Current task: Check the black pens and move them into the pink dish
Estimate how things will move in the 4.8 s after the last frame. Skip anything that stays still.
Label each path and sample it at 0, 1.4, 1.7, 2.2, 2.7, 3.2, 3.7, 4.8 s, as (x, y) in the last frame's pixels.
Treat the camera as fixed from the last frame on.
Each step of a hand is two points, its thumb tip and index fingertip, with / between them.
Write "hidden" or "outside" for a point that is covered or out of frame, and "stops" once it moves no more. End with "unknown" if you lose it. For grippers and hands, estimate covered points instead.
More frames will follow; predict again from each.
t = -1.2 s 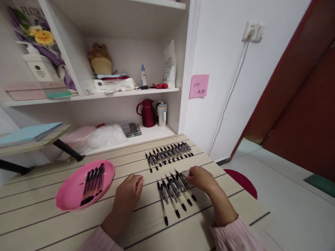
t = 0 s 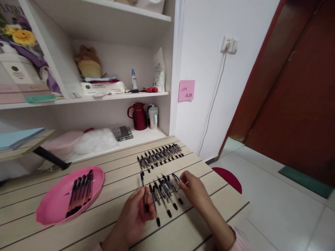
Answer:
black gel pen: (145, 195) (158, 195) (156, 194) (158, 192) (158, 194) (155, 190) (148, 183) (153, 184)
left hand: (148, 190)/(150, 193) (158, 202)/(161, 207) (157, 201)/(160, 205) (158, 201)/(162, 205) (158, 201)/(162, 205) (155, 196)/(158, 201) (149, 189)/(152, 192) (152, 193)/(155, 197)
right hand: (178, 187)/(179, 186) (164, 179)/(163, 179) (163, 180)/(164, 181) (166, 181)/(162, 177) (164, 184)/(163, 182) (161, 180)/(160, 177) (152, 171)/(153, 170) (172, 172)/(171, 170)

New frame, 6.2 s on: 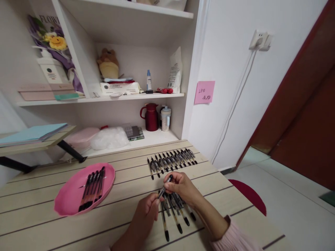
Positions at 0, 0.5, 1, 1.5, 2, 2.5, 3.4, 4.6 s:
black gel pen: (162, 192) (99, 176) (98, 184) (101, 183) stops
black gel pen: (186, 206) (186, 206) (186, 206) (186, 206) (185, 203) (149, 188) (158, 189) (160, 190)
clear pen cap: (169, 181) (100, 164) (100, 174) (103, 175) hidden hidden hidden hidden
left hand: (161, 200)/(164, 205) (98, 180)/(99, 183) (93, 180)/(89, 184) (165, 215)/(170, 215) (167, 215)/(171, 212) (153, 185)/(153, 188) (159, 197)/(161, 202) (160, 197)/(162, 202)
right hand: (165, 186)/(165, 184) (174, 170)/(174, 174) (177, 173)/(179, 176) (189, 188)/(189, 191) (192, 213)/(191, 216) (189, 195)/(188, 189) (170, 169)/(170, 168) (167, 177)/(167, 177)

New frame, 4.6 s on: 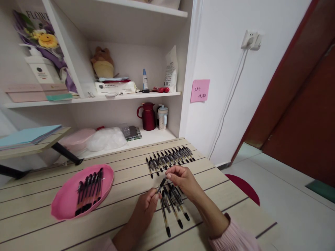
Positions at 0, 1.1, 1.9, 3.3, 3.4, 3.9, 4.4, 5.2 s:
clear pen cap: hidden hidden hidden hidden hidden (179, 180) (174, 169) (166, 180)
right hand: (166, 175)/(167, 175) (165, 182)/(166, 178) (165, 181)/(167, 180) (166, 180)/(166, 180) (167, 179)/(167, 178) (183, 183)/(179, 179) (175, 168)/(177, 164) (164, 182)/(164, 179)

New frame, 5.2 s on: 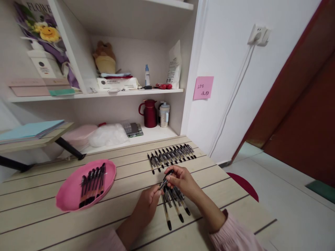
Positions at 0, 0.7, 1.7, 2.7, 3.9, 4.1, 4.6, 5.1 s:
black gel pen: (162, 185) (90, 178) (95, 181) stops
black gel pen: (181, 200) (181, 200) (181, 200) (163, 191) (166, 202) stops
clear pen cap: (168, 176) (90, 167) (93, 175) hidden hidden hidden hidden hidden
left hand: (162, 192)/(165, 198) (94, 178)/(94, 185) (140, 186)/(143, 183) (161, 197)/(164, 199) (166, 211)/(169, 217) stops
right hand: (166, 178)/(166, 175) (172, 171)/(170, 169) (187, 193)/(188, 197) (177, 214)/(178, 219) (184, 184)/(183, 181) (179, 185)/(179, 181) (174, 190)/(174, 188) (174, 190)/(173, 189)

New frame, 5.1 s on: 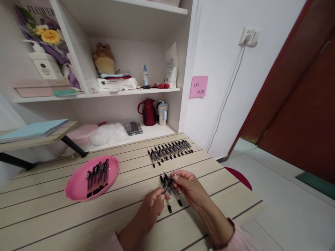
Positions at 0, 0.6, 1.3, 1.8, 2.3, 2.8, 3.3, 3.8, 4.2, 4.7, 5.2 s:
black gel pen: (166, 189) (165, 187) (159, 169) (159, 169) (159, 169) (159, 170) (161, 171) (161, 170) (161, 170) (97, 169) (103, 167)
clear pen cap: hidden hidden hidden hidden hidden (174, 170) (171, 154) (165, 163) (165, 163) (98, 160) (106, 162)
left hand: (166, 195)/(169, 201) (165, 193)/(167, 199) (160, 173)/(162, 175) (159, 174)/(162, 177) (160, 175)/(162, 176) (160, 176)/(162, 177) (161, 176)/(164, 179) (160, 177)/(162, 181) (159, 177)/(160, 179) (98, 172)/(99, 176) (109, 166)/(107, 166)
right hand: (173, 177)/(172, 177) (170, 177)/(171, 177) (163, 158)/(163, 159) (163, 160)/(162, 160) (165, 162)/(166, 163) (176, 174)/(174, 169) (171, 152)/(171, 151) (162, 162)/(164, 163) (162, 162)/(163, 162) (168, 157)/(167, 161) (168, 166)/(172, 168)

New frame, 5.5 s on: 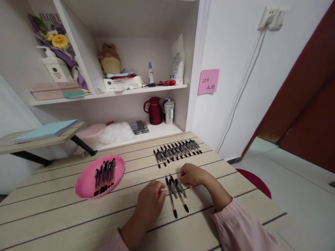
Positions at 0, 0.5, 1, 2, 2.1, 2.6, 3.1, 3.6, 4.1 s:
black gel pen: (180, 194) (179, 192) (161, 188) (165, 181) (164, 179) (163, 178) (163, 180) stops
left hand: (163, 190)/(165, 191) (169, 196)/(172, 200) (164, 184)/(166, 189) (166, 188)/(168, 195) stops
right hand: (181, 182)/(185, 186) (188, 205)/(184, 199) (179, 199)/(180, 200) (174, 163)/(175, 161) (171, 162)/(172, 160) (168, 166)/(168, 163) (168, 172)/(167, 169) stops

